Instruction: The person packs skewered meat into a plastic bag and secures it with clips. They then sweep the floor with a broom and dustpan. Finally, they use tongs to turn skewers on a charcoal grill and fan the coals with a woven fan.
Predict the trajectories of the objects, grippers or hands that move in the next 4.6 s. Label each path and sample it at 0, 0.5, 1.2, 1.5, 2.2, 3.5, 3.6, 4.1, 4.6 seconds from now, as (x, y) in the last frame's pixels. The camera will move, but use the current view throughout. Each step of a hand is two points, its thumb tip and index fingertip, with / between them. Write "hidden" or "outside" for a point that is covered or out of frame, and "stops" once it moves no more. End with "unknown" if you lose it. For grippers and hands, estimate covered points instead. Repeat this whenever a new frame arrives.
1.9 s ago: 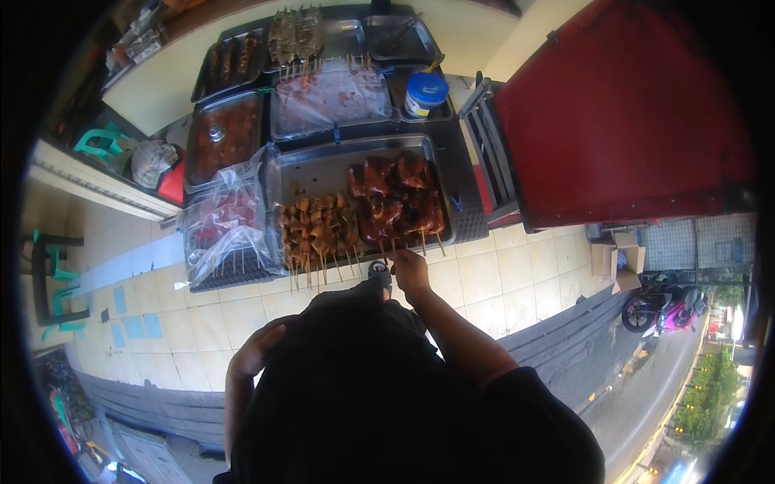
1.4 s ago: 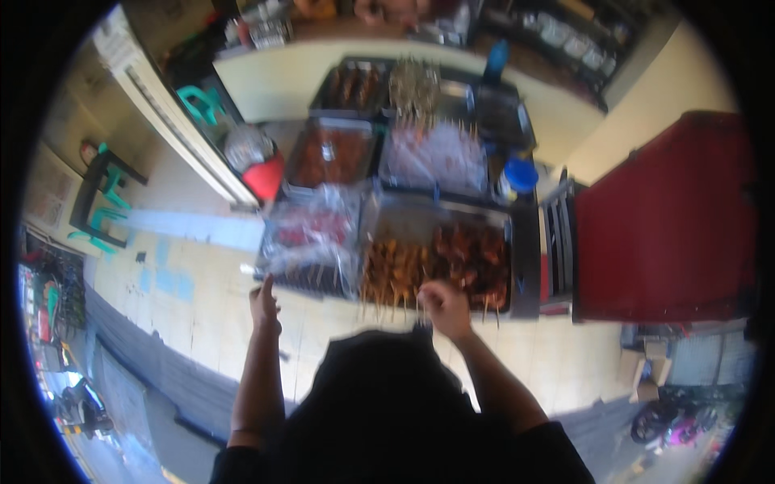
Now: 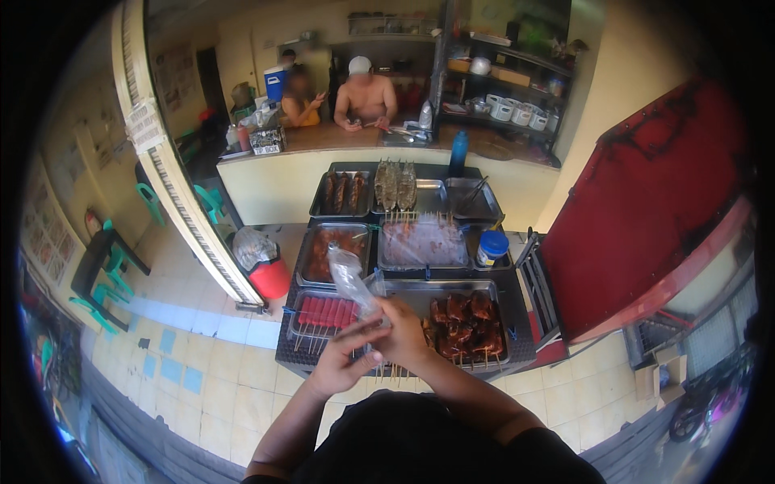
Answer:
clear plastic sheet: (354, 288) (373, 320) (366, 331) (373, 334) (374, 339) (368, 341) (373, 332) (368, 329) (382, 309)
left hand: (378, 356)/(383, 332) (331, 360)/(359, 336) (332, 366)/(331, 355) (350, 371)/(336, 343) (330, 360)/(326, 365) (307, 377)/(307, 367) (322, 380)/(321, 373) (314, 338)/(314, 335) (336, 268)/(334, 257)
right hand: (368, 330)/(371, 302) (368, 374)/(359, 367) (366, 387)/(357, 382) (360, 400)/(353, 396) (364, 401)/(354, 396) (350, 394)/(347, 389) (362, 374)/(361, 370) (410, 336)/(412, 332) (447, 316)/(447, 311)

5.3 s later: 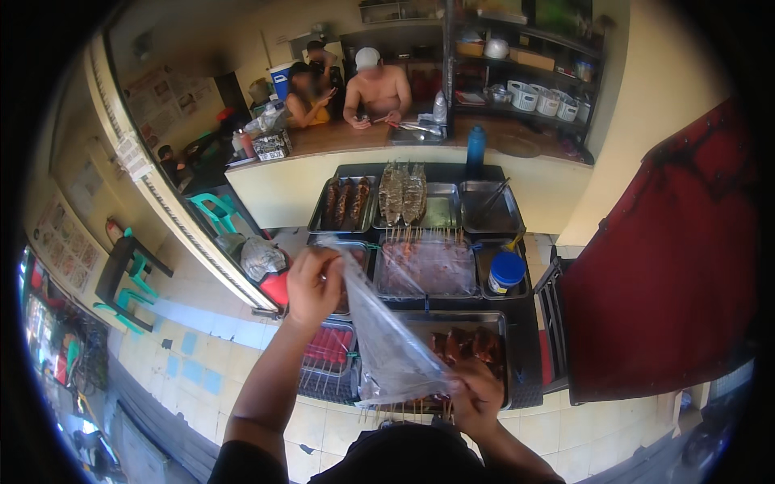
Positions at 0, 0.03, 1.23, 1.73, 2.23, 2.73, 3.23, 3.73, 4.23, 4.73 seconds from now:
clear plastic sheet: (387, 345) (391, 343) (466, 364) (457, 362) (451, 366) (454, 364) (463, 360) (460, 363) (434, 358) (434, 358)
left hand: (335, 263)/(334, 259) (341, 260)/(340, 255) (519, 315)/(520, 313) (502, 292)/(500, 285) (490, 316)/(484, 306) (500, 314)/(500, 310) (507, 305)/(507, 304) (508, 312)/(511, 305) (523, 317)/(527, 294) (493, 417)/(488, 414)
right hand: (453, 382)/(450, 376) (457, 382)/(453, 376) (520, 398)/(515, 403) (528, 403)/(520, 409) (510, 407)/(507, 413) (518, 403)/(513, 407) (516, 408)/(512, 411) (513, 411)/(510, 417) (527, 403)/(527, 406) (517, 377)/(520, 369)

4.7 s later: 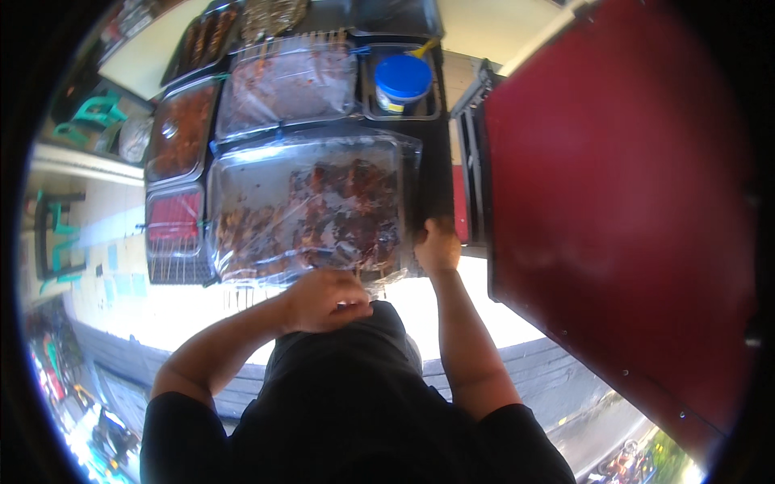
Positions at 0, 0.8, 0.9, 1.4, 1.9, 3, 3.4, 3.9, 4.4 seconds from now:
clear plastic sheet: (309, 208) (309, 208) (309, 208) (313, 209) (311, 210) (312, 206) (312, 206) (312, 206) (327, 215)
dark blue clip: (420, 237) (416, 262) (415, 265) (412, 283) stops
green clip: hidden hidden hidden hidden hidden hidden hidden (429, 162) (427, 208)
left hand: (368, 313)/(364, 305) (379, 329)/(378, 320) (383, 327)/(381, 318) (404, 281)/(400, 276) (407, 278)/(410, 282) (295, 343)/(304, 344) (261, 342)/(270, 334) (277, 270)/(283, 264) (392, 139)/(377, 136)
right hand: (423, 235)/(428, 224) (380, 334)/(382, 326) (385, 336)/(387, 330) (418, 287)/(418, 295) (409, 282)/(413, 292) (421, 271)/(428, 275) (433, 179)/(436, 172) (434, 173)/(436, 169) (427, 229)/(438, 219)

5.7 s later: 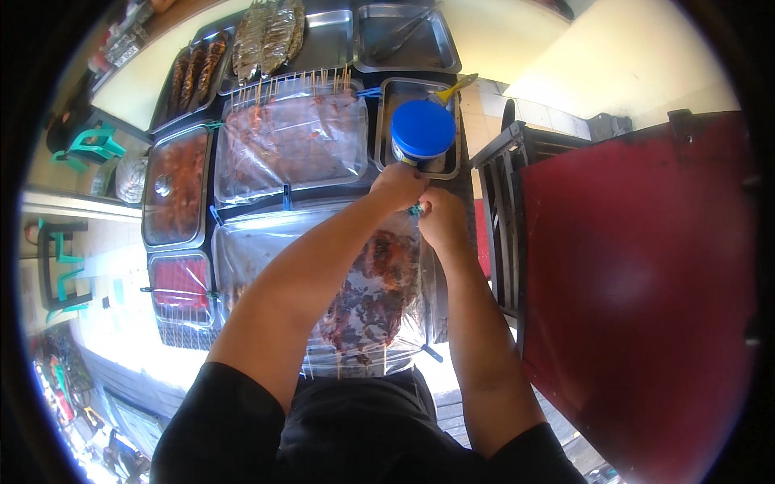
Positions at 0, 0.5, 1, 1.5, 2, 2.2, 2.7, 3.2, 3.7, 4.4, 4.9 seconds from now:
clear plastic sheet: (339, 288) (317, 278) (317, 278) (317, 278) (317, 278) (317, 278) (317, 278) (317, 278) (317, 278) (320, 272) (317, 271)
green clip: hidden hidden (226, 359) (226, 359) (230, 365) (231, 357) (215, 372) (231, 356) (226, 403) (267, 410) (302, 397)
left hand: (424, 187)/(416, 183) (288, 317)/(290, 309) (251, 408)/(255, 401) (238, 346)/(248, 342) (240, 338)/(246, 339) (240, 333)/(244, 338) (226, 353)/(243, 358) (233, 332)/(241, 331) (231, 377)/(236, 376) (237, 341)/(237, 339) (237, 345)/(243, 344)
right hand: (423, 203)/(419, 200) (446, 171)/(456, 173) (456, 163)/(456, 165) (388, 324)/(388, 314) (323, 371)/(325, 359) (308, 381)/(308, 368) (284, 384)/(283, 371) (285, 387)/(287, 376) (279, 395)/(275, 376) (289, 394)/(283, 381) (318, 388)/(311, 373)

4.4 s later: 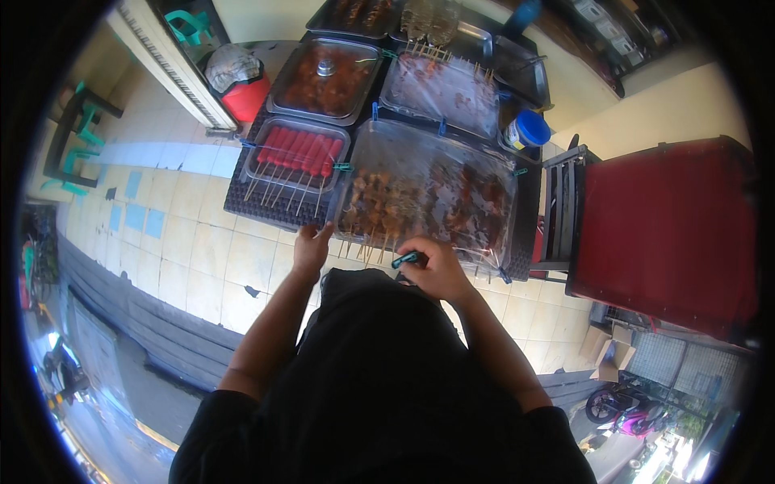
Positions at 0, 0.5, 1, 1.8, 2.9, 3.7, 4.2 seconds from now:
green clip: (406, 259) (432, 262) (438, 260) (386, 220) hidden (342, 221) (342, 221)
left hand: (332, 223)/(321, 228) (320, 233)/(319, 237) (324, 233)/(328, 239) (334, 235)/(334, 241) (296, 240)/(303, 239) (273, 209)/(282, 191) (274, 207)/(279, 197)
right hand: (404, 266)/(402, 252) (427, 271)/(424, 256) (441, 271)/(437, 257) (396, 230)/(392, 212) (343, 239)/(340, 234) (448, 380)/(452, 385) (447, 345)/(447, 349)

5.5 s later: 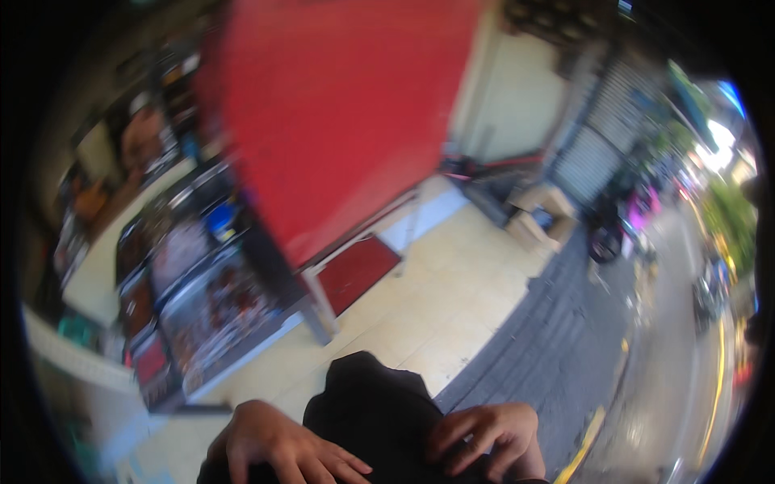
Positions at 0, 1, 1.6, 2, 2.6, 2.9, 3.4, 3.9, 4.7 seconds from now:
left hand: outside (541, 190)/(553, 228) (533, 178)/(531, 181) (488, 140)/(484, 147) (408, 115)/(403, 120) (383, 104)/(380, 108) (385, 105)/(384, 109) (398, 142)/(396, 144) (425, 134)/(422, 139)
right hand: (489, 480)/(448, 468) (521, 235)/(503, 230) (546, 181)/(531, 183) (501, 136)/(495, 142) (428, 110)/(427, 114) (397, 97)/(395, 100) (441, 137)/(448, 142) (501, 164)/(508, 170) (523, 144)/(524, 148)

